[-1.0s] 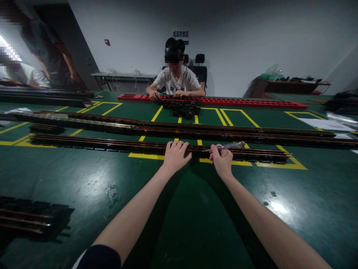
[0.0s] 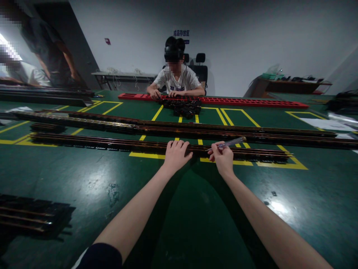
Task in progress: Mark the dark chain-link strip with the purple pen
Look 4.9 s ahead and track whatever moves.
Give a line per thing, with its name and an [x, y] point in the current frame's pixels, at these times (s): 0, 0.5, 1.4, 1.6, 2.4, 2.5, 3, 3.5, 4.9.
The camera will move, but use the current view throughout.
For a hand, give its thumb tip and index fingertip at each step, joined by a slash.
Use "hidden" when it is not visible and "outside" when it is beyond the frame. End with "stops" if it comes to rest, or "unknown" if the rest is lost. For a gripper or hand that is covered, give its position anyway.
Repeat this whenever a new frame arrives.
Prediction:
dark chain-link strip: [159, 147] [159, 147] [153, 147] [151, 147] [148, 146] [148, 146] [145, 146] [145, 146] [136, 145]
left hand: [192, 151]/[189, 144] [193, 151]/[188, 144] [186, 149]/[190, 143] [185, 150]/[190, 144] [182, 150]/[189, 144] [182, 149]/[188, 144] [180, 150]/[188, 144] [191, 151]/[189, 143] [184, 149]/[189, 143]

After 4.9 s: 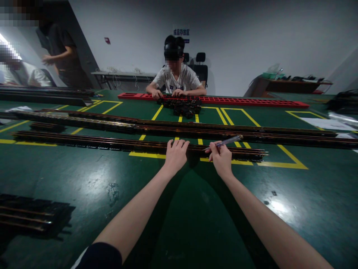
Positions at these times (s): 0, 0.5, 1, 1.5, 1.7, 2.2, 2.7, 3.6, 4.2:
dark chain-link strip: [136, 145] [135, 145] [136, 145] [136, 145] [133, 145] [133, 145] [132, 146] [129, 145] [124, 145]
left hand: [184, 148]/[189, 143] [183, 149]/[190, 143] [184, 149]/[190, 144] [183, 148]/[189, 144] [181, 148]/[187, 144] [190, 151]/[190, 143] [192, 150]/[189, 144] [188, 149]/[190, 143] [184, 149]/[190, 143]

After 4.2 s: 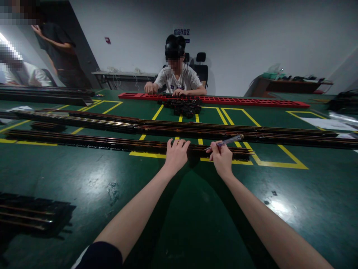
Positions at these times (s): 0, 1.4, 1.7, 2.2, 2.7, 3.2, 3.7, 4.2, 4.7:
dark chain-link strip: [125, 144] [121, 144] [120, 144] [120, 144] [120, 144] [120, 144] [120, 144] [119, 144] [113, 143]
left hand: [185, 148]/[190, 143] [181, 148]/[186, 143] [180, 148]/[186, 143] [188, 149]/[189, 142] [192, 151]/[189, 144] [190, 149]/[189, 143] [191, 149]/[189, 143] [188, 149]/[190, 143] [185, 149]/[189, 143]

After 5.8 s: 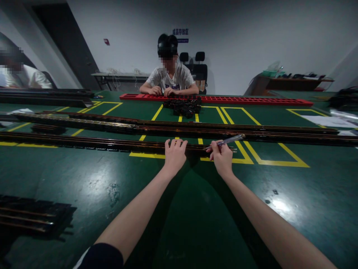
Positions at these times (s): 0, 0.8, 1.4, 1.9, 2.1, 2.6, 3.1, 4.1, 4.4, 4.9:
dark chain-link strip: [110, 144] [107, 144] [107, 144] [107, 144] [107, 144] [104, 144] [101, 144] [100, 143] stops
left hand: [180, 149]/[187, 143] [181, 148]/[188, 141] [193, 151]/[188, 142] [191, 149]/[188, 144] [191, 149]/[189, 143] [186, 149]/[189, 143] [184, 148]/[189, 142] [183, 148]/[188, 143] [183, 148]/[188, 143] [180, 149]/[187, 143]

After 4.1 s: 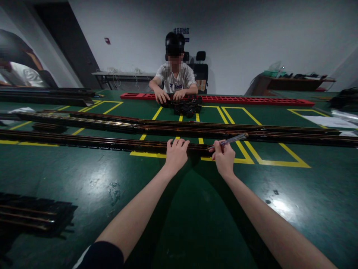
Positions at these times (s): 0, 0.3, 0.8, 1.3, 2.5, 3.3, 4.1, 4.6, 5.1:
left hand: [184, 147]/[189, 143] [183, 147]/[189, 142] [181, 148]/[188, 143] [189, 150]/[189, 142] [192, 150]/[189, 143] [192, 150]/[189, 143] [192, 149]/[189, 143] [190, 149]/[190, 142] [188, 148]/[191, 142]

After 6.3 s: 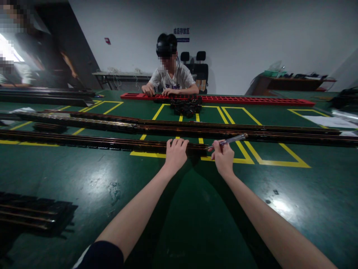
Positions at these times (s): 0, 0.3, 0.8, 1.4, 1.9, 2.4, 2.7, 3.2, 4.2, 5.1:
purple pen: [229, 140] [229, 140] [232, 141] [230, 140] [222, 151] [204, 158] [203, 157] [208, 155] [206, 156] [203, 157]
dark chain-link strip: [94, 142] [94, 142] [94, 142] [92, 142] [90, 141] [92, 142] [93, 142] [98, 143] [108, 143] [112, 144]
left hand: [182, 148]/[189, 142] [183, 147]/[188, 142] [183, 147]/[188, 142] [183, 147]/[187, 142] [182, 146]/[187, 143] [185, 148]/[189, 146] [185, 149]/[190, 147] [193, 151]/[190, 143] [184, 148]/[188, 142] [182, 148]/[186, 144]
right hand: [214, 139]/[214, 146] [213, 139]/[213, 145] [216, 139]/[216, 145] [215, 140]/[214, 146] [217, 141]/[214, 140] [198, 153]/[199, 153] [201, 153]/[200, 152] [209, 153]/[205, 152] [208, 152]/[203, 150] [201, 152]/[200, 150]

